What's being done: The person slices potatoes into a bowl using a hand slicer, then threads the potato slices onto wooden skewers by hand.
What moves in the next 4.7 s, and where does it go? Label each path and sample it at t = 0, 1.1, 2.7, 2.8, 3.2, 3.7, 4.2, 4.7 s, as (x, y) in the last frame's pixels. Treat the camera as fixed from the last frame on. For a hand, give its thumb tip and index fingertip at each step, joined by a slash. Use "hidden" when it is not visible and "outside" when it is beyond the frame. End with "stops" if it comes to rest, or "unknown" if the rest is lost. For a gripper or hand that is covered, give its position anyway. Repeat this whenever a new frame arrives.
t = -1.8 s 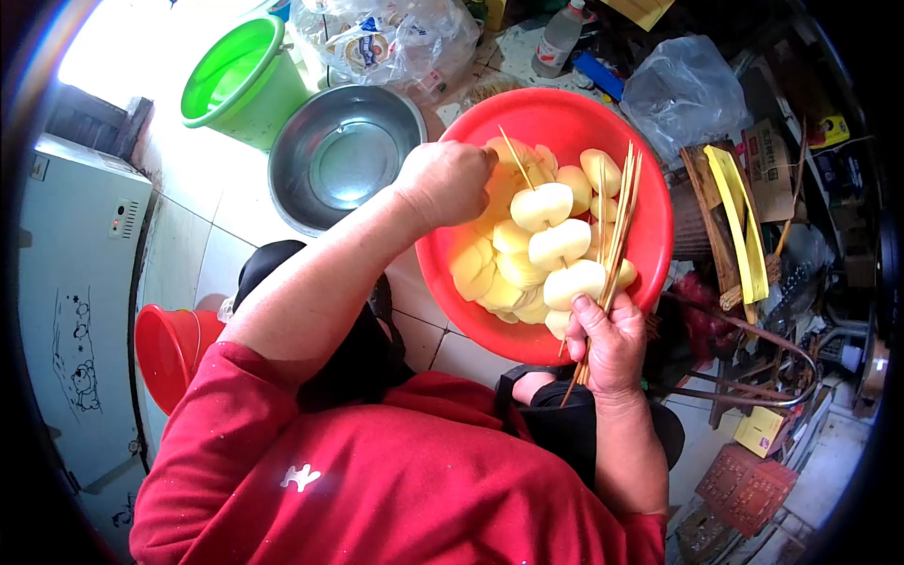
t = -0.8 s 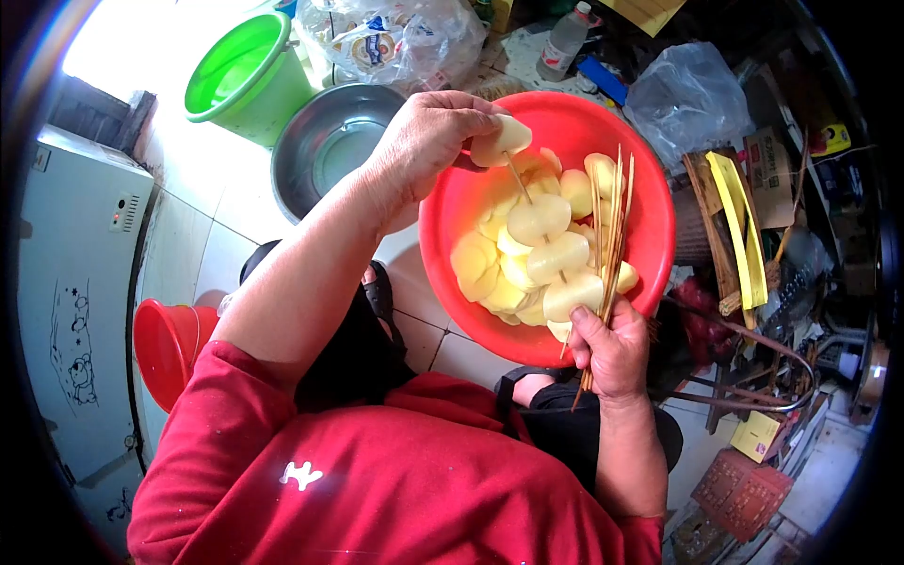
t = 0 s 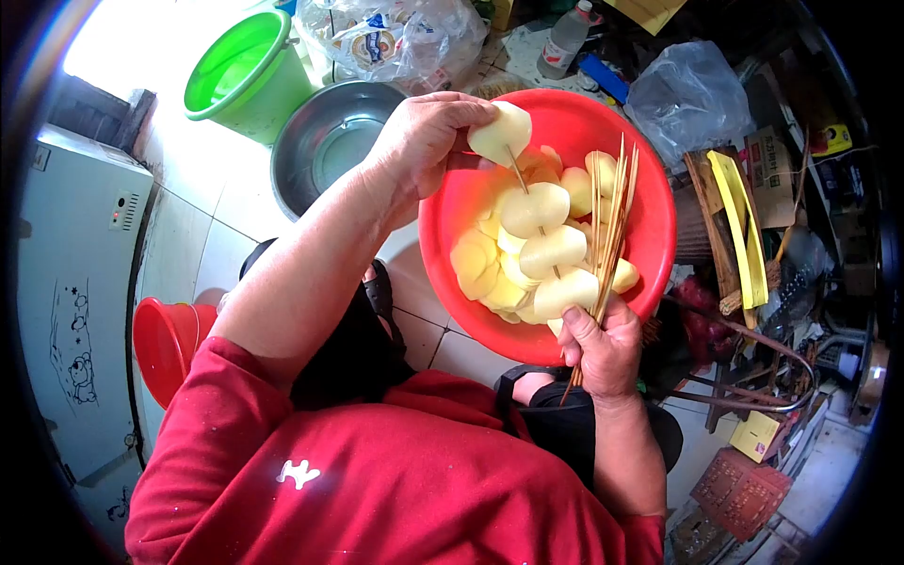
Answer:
bundle of wooden skewers: (612, 254) (638, 261) (625, 261) (624, 261) (627, 259) (620, 260) stops
wooden skewer with several potato slices: (548, 243) (588, 232) (556, 239) stops
oval potato slice: (500, 133) (564, 153) (525, 173) (524, 173) (527, 171) (526, 174) (531, 178) (538, 175)
small potato slice: hidden hidden (492, 115) (492, 115) (496, 110) (505, 127) (520, 148) (527, 142)
left hand: (489, 105)/(494, 111) (497, 143)/(491, 130) (485, 97)/(491, 97) (484, 96)/(491, 95) (489, 97)/(496, 93) (496, 108)/(505, 107) (510, 129)/(512, 137) (529, 153)/(525, 131)
right hand: (567, 308)/(566, 294) (607, 290)/(597, 287) (590, 304)/(586, 298) (590, 303)/(586, 299) (588, 304)/(585, 302) (582, 304)/(579, 298) stops

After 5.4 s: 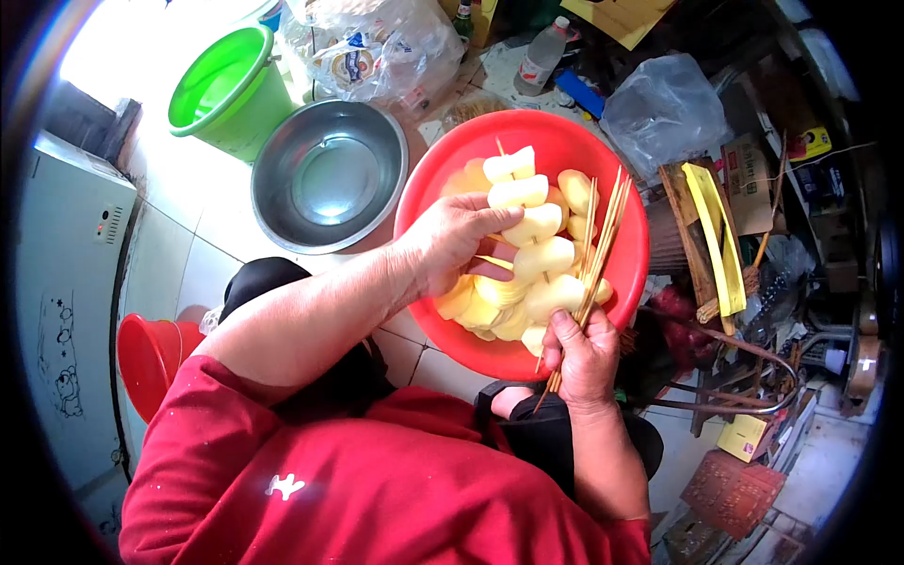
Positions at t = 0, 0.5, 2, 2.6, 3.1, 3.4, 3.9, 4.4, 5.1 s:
bundle of wooden skewers: (597, 268) (584, 270) (608, 306) (566, 308) (571, 309) (569, 306) (571, 302) (585, 298) (592, 297)
wooden skewer with several potato slices: (538, 244) (532, 247) (564, 291) stops
wooden skewer: hidden hidden hidden (533, 288) (539, 295) (534, 293) (539, 291) (528, 246) (542, 262)
oval potato slice: (518, 192) (521, 195) (562, 271) stops
small potato slice: (510, 165) (516, 163) (561, 249) stops
oval potato slice: hidden hidden hidden (505, 201) (518, 216) (514, 219) (534, 251) (528, 236) (557, 309)
left hand: (518, 207)/(523, 201) (523, 218)/(533, 208) (489, 253)/(477, 237) (509, 190)/(503, 184) (513, 203)/(517, 201) (510, 196)/(515, 198) (534, 229)/(525, 231) (527, 219)/(518, 223) (498, 268)/(477, 241)
right hand: (556, 312)/(554, 311) (546, 313)/(541, 310) (588, 343)/(583, 337) (541, 342)/(545, 336) (548, 344)/(553, 341) (543, 347)/(550, 342) (544, 335)/(546, 325) (553, 330)/(553, 326) (564, 319)/(558, 317)

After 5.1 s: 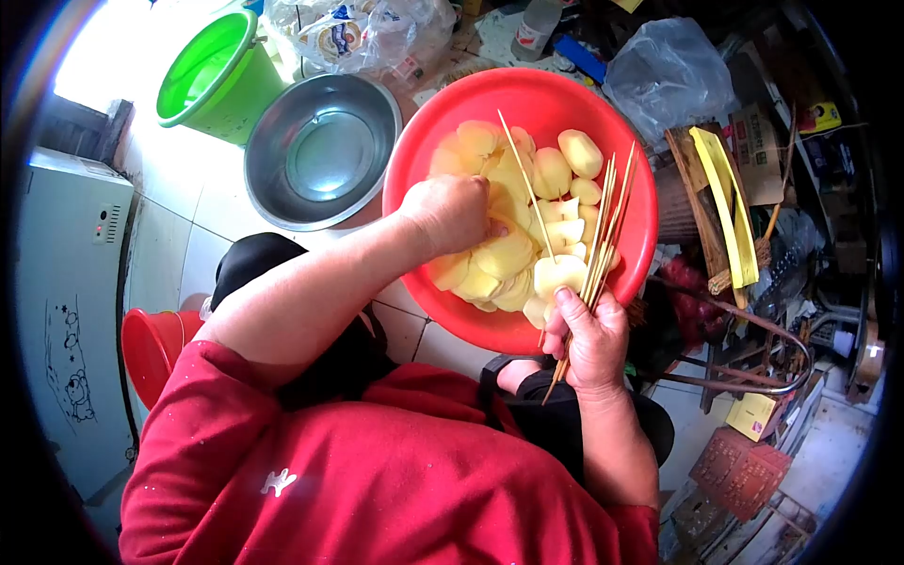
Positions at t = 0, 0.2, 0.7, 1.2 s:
oval potato slice: (559, 277) (560, 278) (553, 299) (553, 299)
round potato slice: hidden hidden (472, 118) (464, 95)
left hand: (495, 234)/(473, 207) (485, 221)/(474, 202) (462, 111)/(459, 104) (453, 90)/(451, 81)
right hand: (566, 288)/(561, 285) (566, 291)/(561, 289) (555, 310)/(554, 308) (557, 308)/(556, 305)

